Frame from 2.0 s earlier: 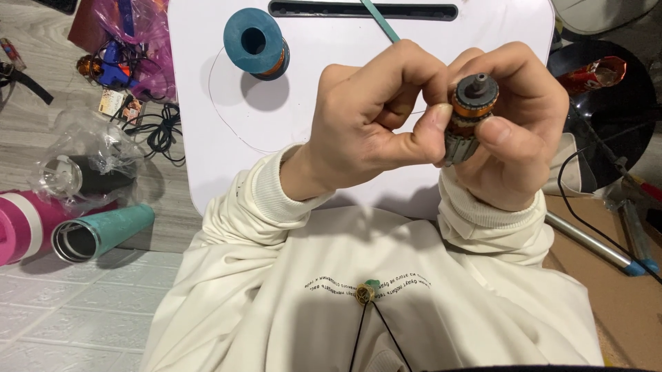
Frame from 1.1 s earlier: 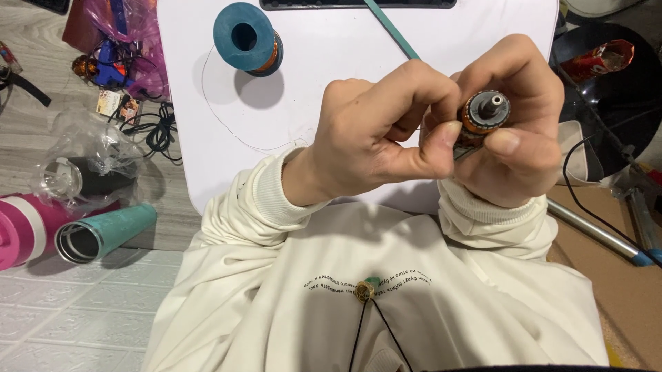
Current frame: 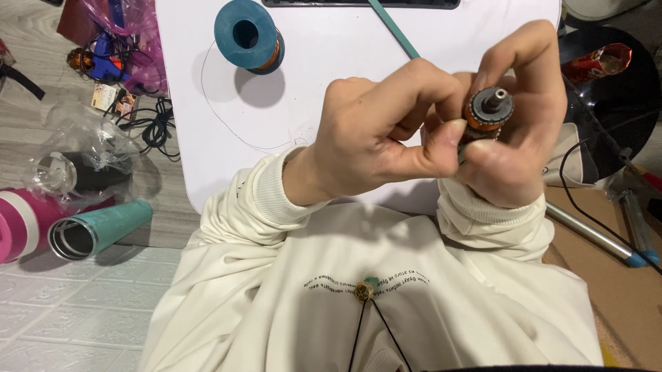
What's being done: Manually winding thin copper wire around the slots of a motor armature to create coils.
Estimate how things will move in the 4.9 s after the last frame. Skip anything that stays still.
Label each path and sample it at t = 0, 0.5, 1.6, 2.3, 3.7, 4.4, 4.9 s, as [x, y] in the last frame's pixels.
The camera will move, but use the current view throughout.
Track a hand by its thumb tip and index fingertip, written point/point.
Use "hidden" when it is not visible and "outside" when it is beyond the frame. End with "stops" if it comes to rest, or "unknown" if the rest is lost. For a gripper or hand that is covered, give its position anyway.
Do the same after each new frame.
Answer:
motor armature with copper windings: [484, 118] [469, 96] [485, 123] [483, 123] [494, 122] [477, 115] [473, 103]
thin copper wire: [426, 124] [414, 114] [427, 124] [423, 115] [426, 116] [418, 108] [415, 109]
left hand: [458, 126]/[451, 114] [449, 122]/[435, 106] [455, 127]/[446, 115] [453, 120]/[441, 108] [455, 121]/[443, 109] [453, 114]/[433, 103] [453, 118]/[437, 102]
right hand: [473, 139]/[503, 76] [462, 124]/[474, 68] [501, 140]/[487, 100] [472, 147]/[499, 79] [519, 138]/[483, 101] [478, 135]/[492, 85] [492, 125]/[470, 82]

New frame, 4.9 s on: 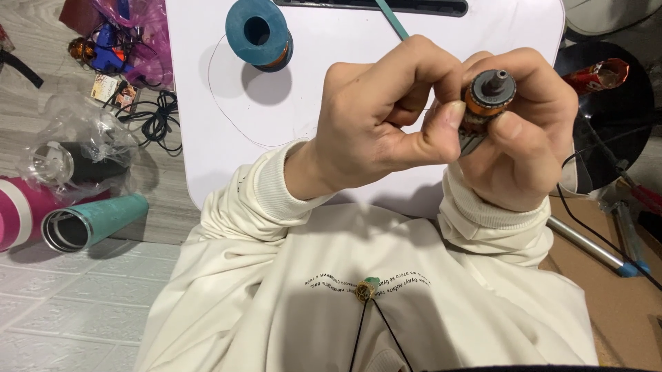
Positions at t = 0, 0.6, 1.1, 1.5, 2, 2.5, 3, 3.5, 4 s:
motor armature with copper windings: [483, 104] [490, 115] [490, 122] [485, 118] [491, 127] [485, 99] [494, 114] [500, 116] [490, 114]
thin copper wire: [427, 109] [438, 120] [438, 129] [433, 123] [437, 125] [429, 105] [439, 126] [442, 130] [434, 123]
left hand: [464, 118]/[451, 101] [464, 132]/[456, 116] [462, 142]/[459, 127] [456, 135]/[451, 119] [455, 136]/[453, 123] [454, 115]/[449, 100] [468, 131]/[466, 118] [473, 133]/[469, 121] [462, 131]/[457, 118]
right hand: [501, 127]/[480, 84] [512, 130]/[472, 110] [496, 149]/[465, 117] [476, 149]/[471, 93] [462, 151]/[496, 102] [468, 123]/[469, 70] [500, 138]/[481, 99] [496, 143]/[480, 103] [464, 138]/[509, 86]

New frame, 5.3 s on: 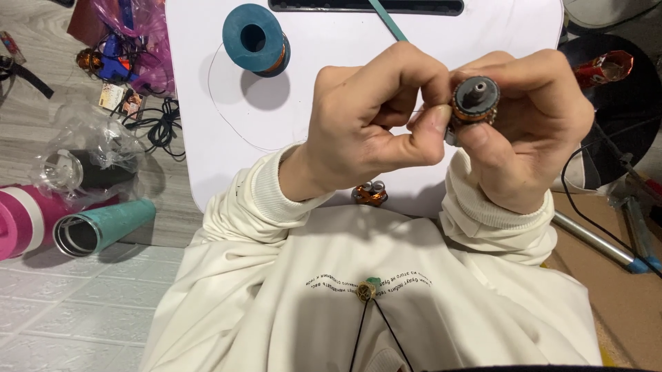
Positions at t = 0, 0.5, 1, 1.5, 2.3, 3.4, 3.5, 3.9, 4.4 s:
motor armature with copper windings: [473, 105] [479, 115] [480, 114] [478, 114] [486, 128] [469, 100] [470, 104] [478, 112] [486, 119]
thin copper wire: [416, 111] [428, 120] [430, 122] [424, 123] [429, 133] [415, 111] [417, 114] [428, 123] [427, 127]
left hand: [441, 121]/[434, 108] [449, 129]/[444, 113] [450, 130]/[445, 115] [450, 131]/[443, 116] [459, 133]/[450, 125] [443, 119]/[436, 102] [446, 121]/[440, 108] [456, 128]/[449, 115] [454, 127]/[450, 115]
right hand: [462, 128]/[486, 83] [497, 131]/[497, 92] [487, 133]/[499, 94] [465, 139]/[477, 96] [494, 150]/[484, 115] [472, 123]/[475, 70] [490, 132]/[473, 74] [495, 134]/[477, 91] [488, 140]/[485, 101]

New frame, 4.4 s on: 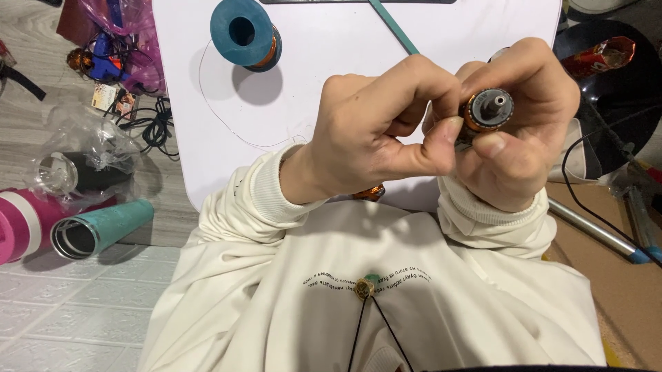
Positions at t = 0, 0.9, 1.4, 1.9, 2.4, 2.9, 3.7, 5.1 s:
thin copper wire: [424, 124] [419, 125] [417, 111] [429, 103] [424, 117] [424, 117] [414, 115] [430, 132]
left hand: [452, 124]/[448, 111] [446, 131]/[447, 114] [434, 116]/[440, 103] [449, 118]/[456, 104] [455, 132]/[445, 118] [451, 134]/[447, 119] [445, 131]/[433, 117] [458, 139]/[449, 129]
right hand: [486, 137]/[483, 96] [484, 131]/[504, 79] [481, 129]/[494, 77] [487, 124]/[505, 78] [497, 132]/[508, 85] [506, 133]/[508, 89] [469, 137]/[481, 90] [474, 139]/[482, 103]

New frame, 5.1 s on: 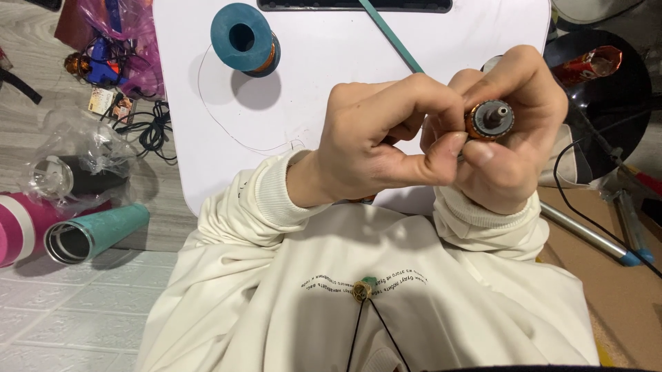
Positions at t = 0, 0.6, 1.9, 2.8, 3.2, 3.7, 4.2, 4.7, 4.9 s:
motor armature with copper windings: [487, 123] [480, 112] [474, 126] [467, 105] [475, 122] [478, 126] [478, 124] [478, 121] [475, 115]
thin copper wire: [429, 134] [420, 117] [422, 134] [413, 115] [419, 124] [420, 128] [418, 127] stops
left hand: [456, 142]/[448, 132] [450, 133]/[439, 120] [459, 143]/[444, 129] [446, 128]/[433, 110] [447, 134]/[438, 123] [451, 140]/[439, 128] [449, 142]/[438, 129] [451, 139]/[438, 126] [460, 142]/[435, 123]
right hand: [472, 142]/[480, 107] [463, 139]/[486, 89] [477, 145]/[470, 112] [463, 131]/[481, 79] [489, 142]/[478, 92] [497, 144]/[483, 102] [461, 154]/[478, 102] [469, 147]/[468, 101] [470, 144]/[463, 92]

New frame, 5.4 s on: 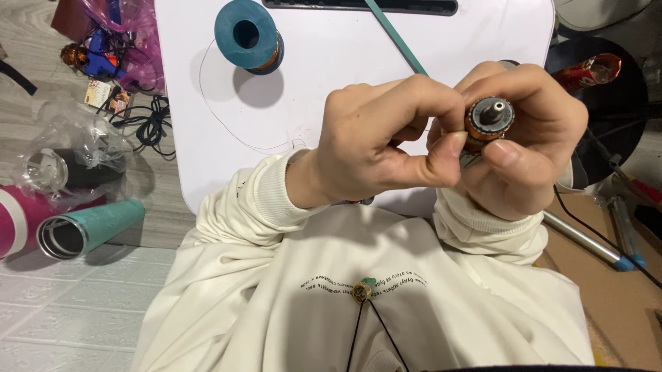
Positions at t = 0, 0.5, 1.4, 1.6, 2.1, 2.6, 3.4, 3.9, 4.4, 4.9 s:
motor armature with copper windings: [485, 124] [490, 133] [480, 118] [478, 117] [474, 108] [481, 117] [478, 110] [481, 119] [491, 130] [489, 133]
thin copper wire: [429, 130] [437, 144] [422, 129] [422, 127] [423, 114] [432, 125] [428, 118] [430, 123] [435, 131] [433, 132]
left hand: [469, 141]/[451, 127] [481, 156]/[460, 139] [465, 145]/[447, 124] [466, 144]/[445, 122] [454, 128]/[444, 113] [472, 137]/[451, 125] [460, 129]/[449, 115] [463, 139]/[450, 122] [465, 142]/[454, 131] [460, 144]/[453, 133]
right hand: [495, 149]/[470, 104] [489, 158]/[479, 120] [471, 141]/[502, 94] [469, 142]/[498, 88] [496, 136]/[479, 77] [497, 142]/[474, 89] [469, 136]/[491, 73] [493, 145]/[489, 88] [493, 155]/[496, 102] [488, 158]/[497, 104]

